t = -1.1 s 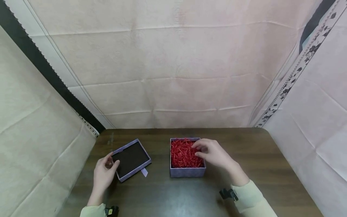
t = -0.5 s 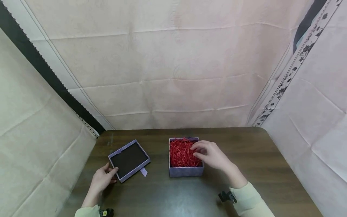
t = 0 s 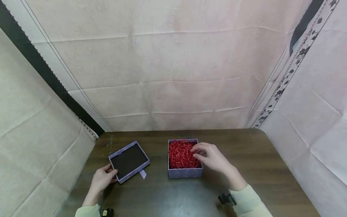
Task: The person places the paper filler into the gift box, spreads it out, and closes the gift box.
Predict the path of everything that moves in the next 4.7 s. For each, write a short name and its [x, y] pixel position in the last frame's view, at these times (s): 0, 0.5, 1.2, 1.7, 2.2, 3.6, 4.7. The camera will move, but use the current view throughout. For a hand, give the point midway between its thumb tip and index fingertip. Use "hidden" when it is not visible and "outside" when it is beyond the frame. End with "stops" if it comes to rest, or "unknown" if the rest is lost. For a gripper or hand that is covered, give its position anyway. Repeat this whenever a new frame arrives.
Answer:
purple gift box lid with ribbon bow: [129, 162] [131, 159] [151, 151] [162, 156] [168, 150] [180, 146] [185, 150]
left hand: [113, 167] [114, 164] [132, 153] [145, 154] [146, 148] [160, 152] [168, 153]
right hand: [191, 154] [192, 154] [177, 147] [178, 145] [185, 143] [195, 150] [199, 151]

